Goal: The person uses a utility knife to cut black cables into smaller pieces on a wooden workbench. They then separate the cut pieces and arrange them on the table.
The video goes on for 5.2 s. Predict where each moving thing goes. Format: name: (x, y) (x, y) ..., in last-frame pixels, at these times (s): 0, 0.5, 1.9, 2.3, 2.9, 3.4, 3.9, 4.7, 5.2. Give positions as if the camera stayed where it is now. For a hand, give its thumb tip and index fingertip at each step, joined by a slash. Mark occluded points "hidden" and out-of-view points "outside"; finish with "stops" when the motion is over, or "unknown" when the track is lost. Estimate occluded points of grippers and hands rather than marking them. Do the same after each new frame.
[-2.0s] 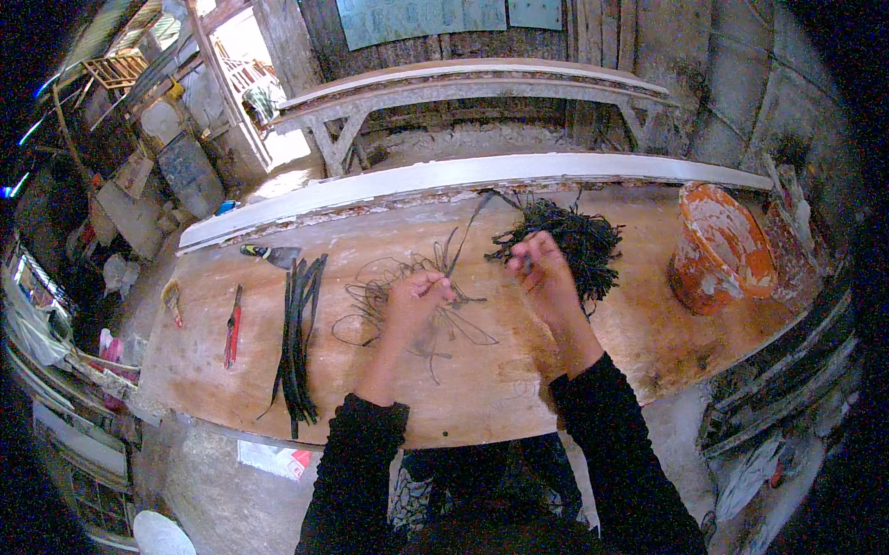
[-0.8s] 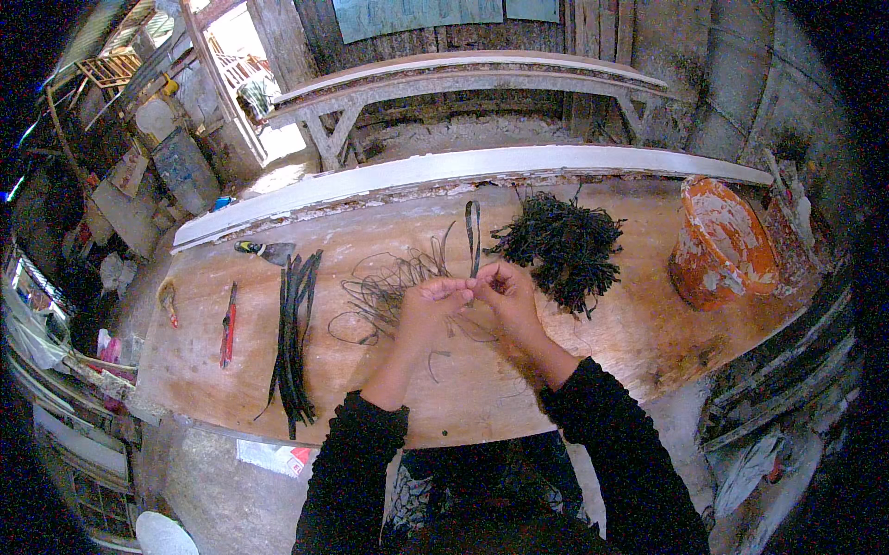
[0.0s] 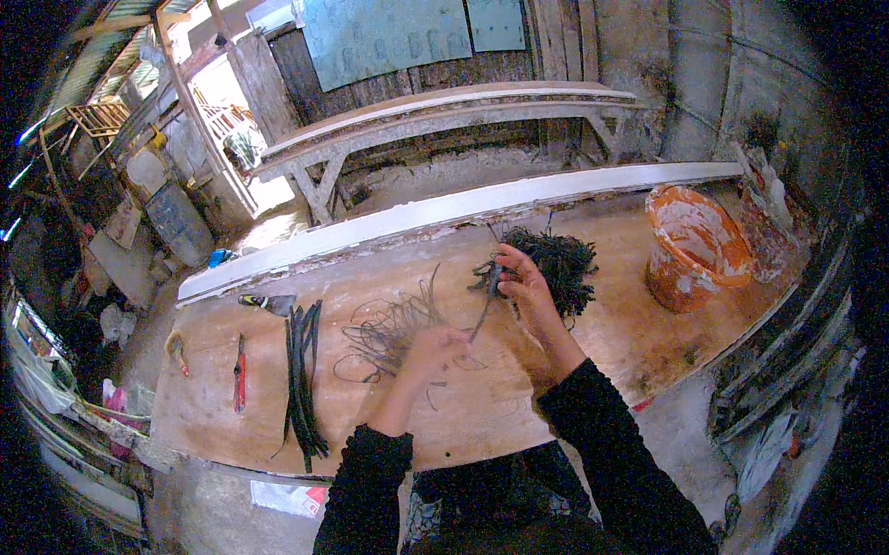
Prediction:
thin black cable strip: (490, 294) (490, 306) (441, 291) (421, 299) (452, 325) (464, 307) (457, 315) stops
left hand: (467, 347)/(466, 342) (467, 352)/(466, 348) (438, 323)/(441, 315) (439, 319)/(443, 317) (441, 322)/(440, 319) (444, 321)/(444, 317) (450, 325)/(441, 310) (448, 329)/(438, 309) (447, 324)/(427, 298)
right hand: (504, 275)/(502, 254) (504, 285)/(498, 265) (457, 342)/(453, 328) (454, 331)/(454, 324) (458, 329)/(461, 324) (459, 336)/(446, 317) (458, 322)/(460, 320) stops

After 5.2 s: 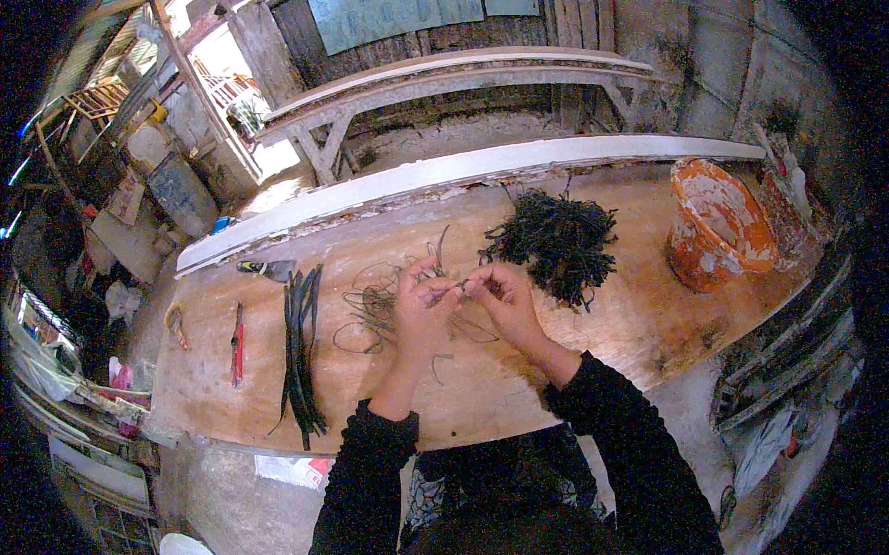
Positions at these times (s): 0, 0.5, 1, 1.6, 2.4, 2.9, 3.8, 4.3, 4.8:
left hand: (456, 291)/(434, 262) (461, 297)/(460, 282) (456, 290)/(432, 263) (453, 289)/(441, 274) (459, 298)/(458, 290) (459, 295)/(459, 288) (438, 282)/(439, 282) (456, 291)/(453, 275) (455, 288)/(454, 291)
right hand: (469, 286)/(469, 285) (476, 285)/(477, 288) (468, 291)/(464, 283) (464, 293)/(465, 289) (472, 295)/(469, 292) (468, 294)/(470, 285) (463, 297)/(478, 294) (492, 275)/(484, 263) (472, 283)/(467, 272)

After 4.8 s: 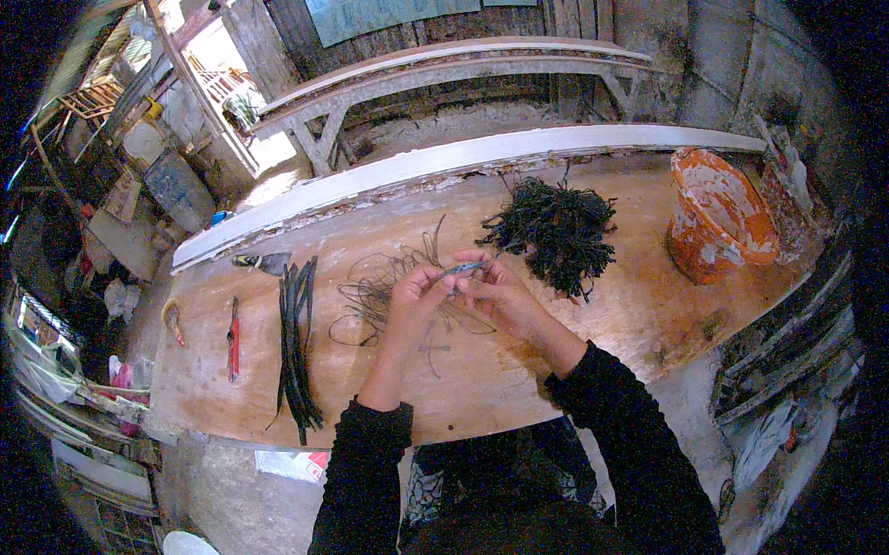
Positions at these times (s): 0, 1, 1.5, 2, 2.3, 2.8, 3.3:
thin black cable strip: (461, 272) (455, 280) (450, 266) (447, 277) (478, 286) (447, 269) (442, 285)
left hand: (450, 279)/(450, 282) (438, 280)/(435, 284) (428, 277)/(424, 274) (427, 273)/(423, 270) (467, 297)/(465, 291) (421, 269)/(414, 271) (419, 272)/(420, 269)
right hand: (467, 274)/(462, 263) (477, 277)/(473, 254) (486, 258)/(486, 254) (476, 289)/(474, 288) (484, 266)/(489, 261) (481, 265)/(484, 262) (461, 309)/(464, 303)

